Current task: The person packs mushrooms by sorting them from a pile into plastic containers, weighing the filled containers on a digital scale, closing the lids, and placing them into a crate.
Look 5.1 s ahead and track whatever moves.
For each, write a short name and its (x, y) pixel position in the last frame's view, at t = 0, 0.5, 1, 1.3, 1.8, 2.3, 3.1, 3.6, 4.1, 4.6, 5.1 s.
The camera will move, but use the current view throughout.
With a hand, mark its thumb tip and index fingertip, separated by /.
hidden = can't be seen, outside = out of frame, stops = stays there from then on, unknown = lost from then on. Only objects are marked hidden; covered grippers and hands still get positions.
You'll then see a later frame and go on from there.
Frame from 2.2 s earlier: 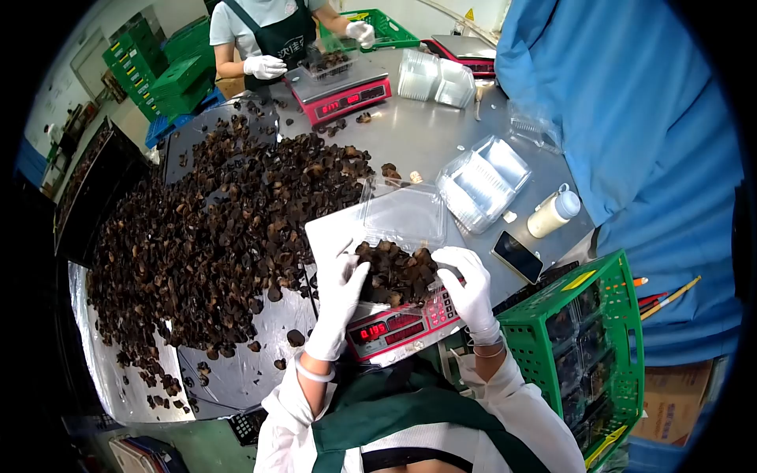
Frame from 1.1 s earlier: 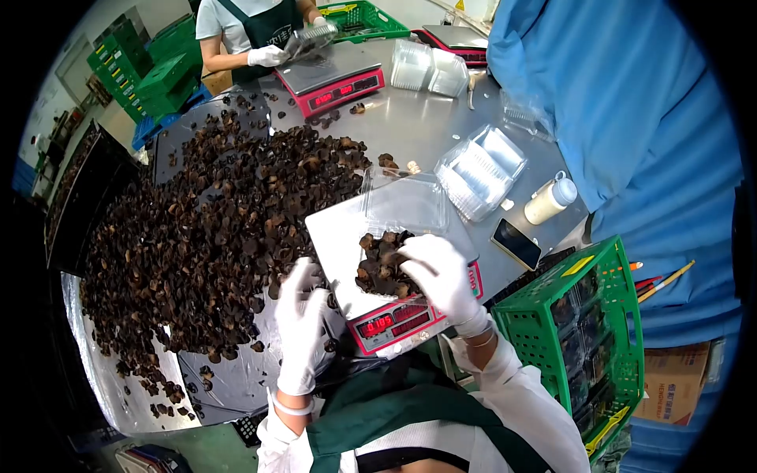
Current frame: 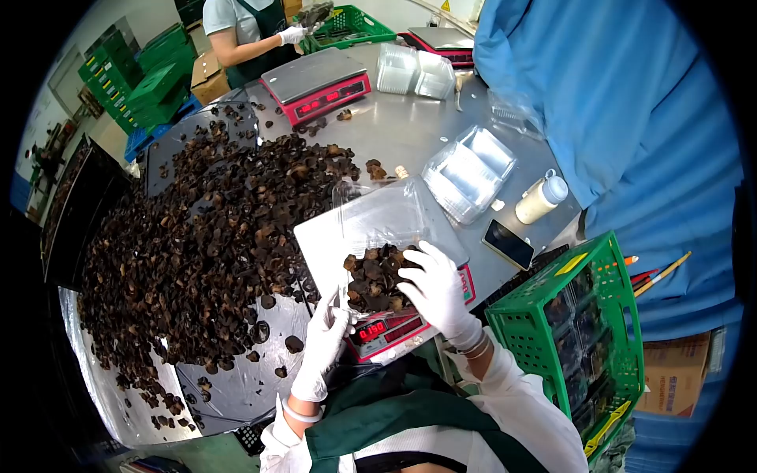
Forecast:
clear clamshell container filled with mushrooms: (382, 266) (383, 267) (386, 265) (384, 273) (385, 280) (383, 338) hidden hidden hidden hidden hidden
open clear plastic clamshell container: hidden hidden hidden hidden hidden hidden hidden hidden (463, 177) (448, 203) (256, 349)
left hand: (346, 312)/(336, 288) (358, 322)/(360, 303) (259, 438)/(276, 418) (315, 335)/(321, 320) (349, 321)/(345, 316) (325, 313)/(323, 307) unknown
right hand: (405, 286)/(404, 272) (416, 271)/(414, 267) (454, 229)/(453, 208) (439, 224)/(432, 207) (432, 299)/(428, 306) (429, 310)/(433, 277) unknown

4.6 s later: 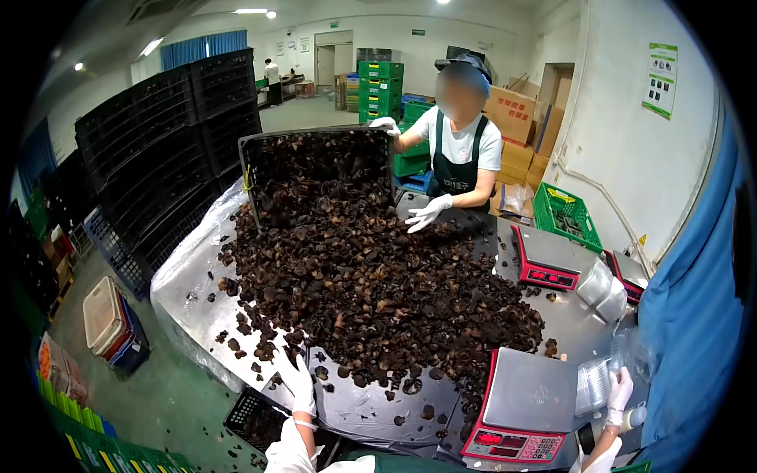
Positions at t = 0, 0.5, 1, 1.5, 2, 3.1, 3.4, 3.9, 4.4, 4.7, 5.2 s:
open clear plastic clamshell container: (598, 382) (531, 389) stops
left hand: (298, 357)/(279, 348) (299, 344)/(287, 332) (295, 344)/(283, 332) (297, 344)/(286, 332) (305, 349)/(291, 336) (310, 349)/(292, 337) (310, 349)/(293, 337) (313, 350)/(293, 334) (303, 331)/(273, 321) (314, 332)/(275, 316) (324, 301)/(279, 280)
right hand: (609, 378)/(612, 382) (499, 427)/(520, 404) (403, 389)/(413, 375) (409, 399)/(413, 388) (428, 385)/(438, 373) (430, 394)/(434, 386) (416, 404)/(424, 390) (394, 407)/(418, 379) (381, 404)/(405, 374) (370, 380)/(400, 346) (352, 302)/(349, 264)

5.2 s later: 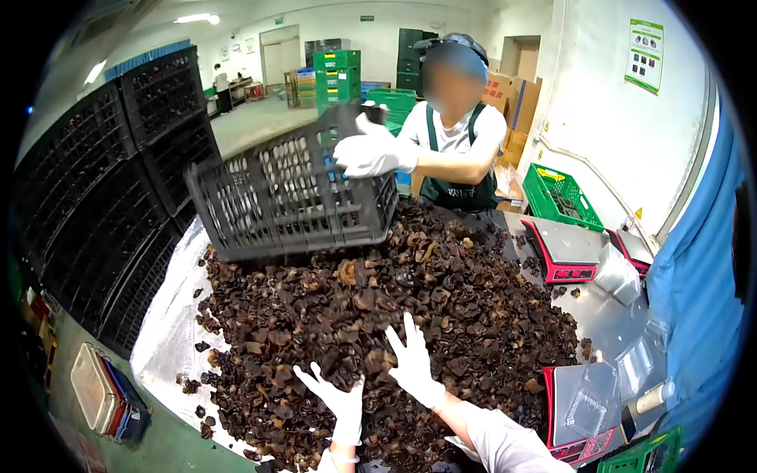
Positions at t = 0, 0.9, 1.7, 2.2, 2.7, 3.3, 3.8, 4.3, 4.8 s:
left hand: (362, 376)/(298, 366) (269, 296)/(259, 278) (317, 331)/(326, 313) (402, 443)/(400, 432) outside outside outside outside/(399, 465) outside
right hand: (395, 366)/(385, 326) (379, 268)/(360, 241) (499, 352)/(501, 331) (477, 458)/(471, 442) outside/(476, 472) outside/(442, 469) outside/(422, 462) outside/(423, 463) (485, 451)/(483, 443)

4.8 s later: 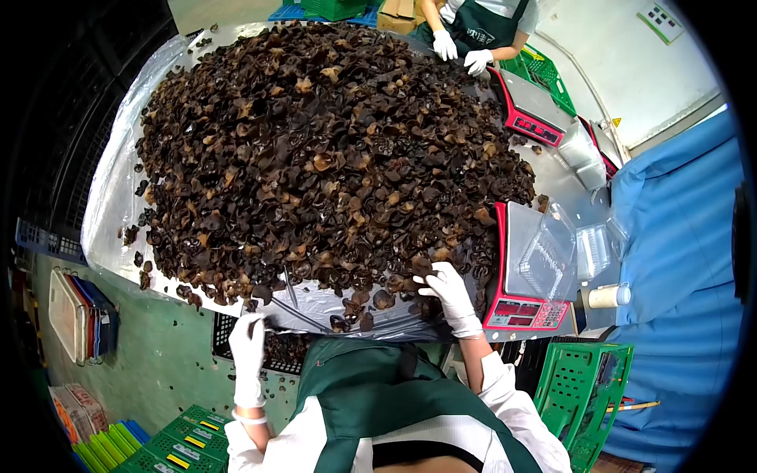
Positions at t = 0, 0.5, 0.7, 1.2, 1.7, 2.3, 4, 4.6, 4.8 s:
handful of dark mushrooms: hidden hidden hidden hidden (388, 293) (473, 278) (563, 255) stops
left hand: (261, 325)/(260, 317) (361, 301)/(359, 292) (396, 295)/(398, 279) (360, 290)/(357, 279) (299, 316)/(292, 300) (456, 277)/(447, 255) (565, 251)/(561, 233) (566, 255)/(559, 245) (575, 247)/(569, 244)
right hand: (429, 278)/(426, 268) (423, 309)/(436, 281) (421, 317)/(425, 298) (413, 289)/(434, 244) (411, 283)/(409, 264) (474, 269)/(473, 246) (567, 258)/(570, 240) (575, 250)/(578, 246) (567, 259)/(572, 252)

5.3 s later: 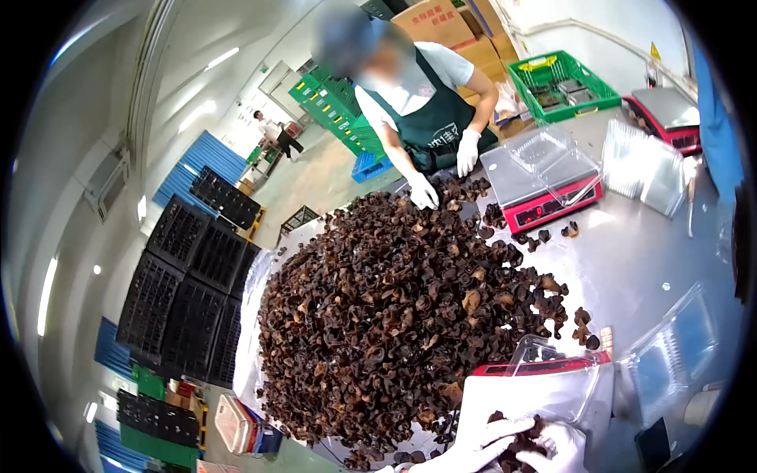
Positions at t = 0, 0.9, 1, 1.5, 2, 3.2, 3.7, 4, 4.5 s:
handful of dark mushrooms: (520, 443) (500, 455) (482, 462) hidden hidden (500, 450) stops
handful of dark mushrooms: hidden hidden hidden hidden hidden (362, 456) (362, 456) (362, 456) (346, 450)
left hand: (510, 441)/(525, 422) (384, 471)/(398, 464) outside outside outside outside outside/(332, 463) (361, 469)/(340, 452) (338, 456)/(336, 446)
right hand: (526, 451)/(537, 435) outside outside outside outside outside (395, 467)/(403, 451) (393, 467)/(392, 456) (356, 447)/(355, 438)

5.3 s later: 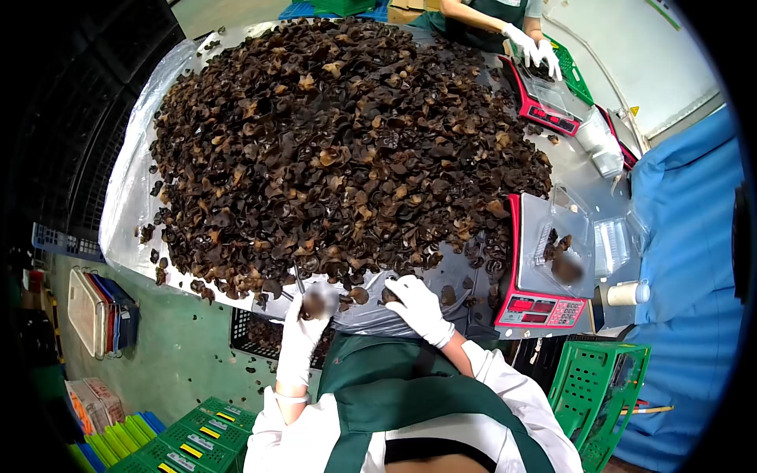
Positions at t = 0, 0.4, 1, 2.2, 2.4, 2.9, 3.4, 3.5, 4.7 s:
handful of dark mushrooms: (317, 304) (341, 297) (420, 288) (565, 260) stops
left hand: (294, 294)/(308, 292) (320, 291)/(337, 273) (366, 267)/(388, 260) (368, 312)/(364, 297) (376, 286)/(369, 267) (387, 299)/(388, 288) (411, 290)/(414, 278) (411, 289)/(411, 279) (358, 313)/(353, 298)
right hand: (391, 302)/(391, 283) (405, 279)/(392, 275) (444, 268)/(419, 259) (413, 294)/(403, 285) (429, 277)/(421, 257) (437, 285)/(433, 271) (459, 267)/(457, 245) (448, 270)/(446, 249) (447, 278)/(444, 264)

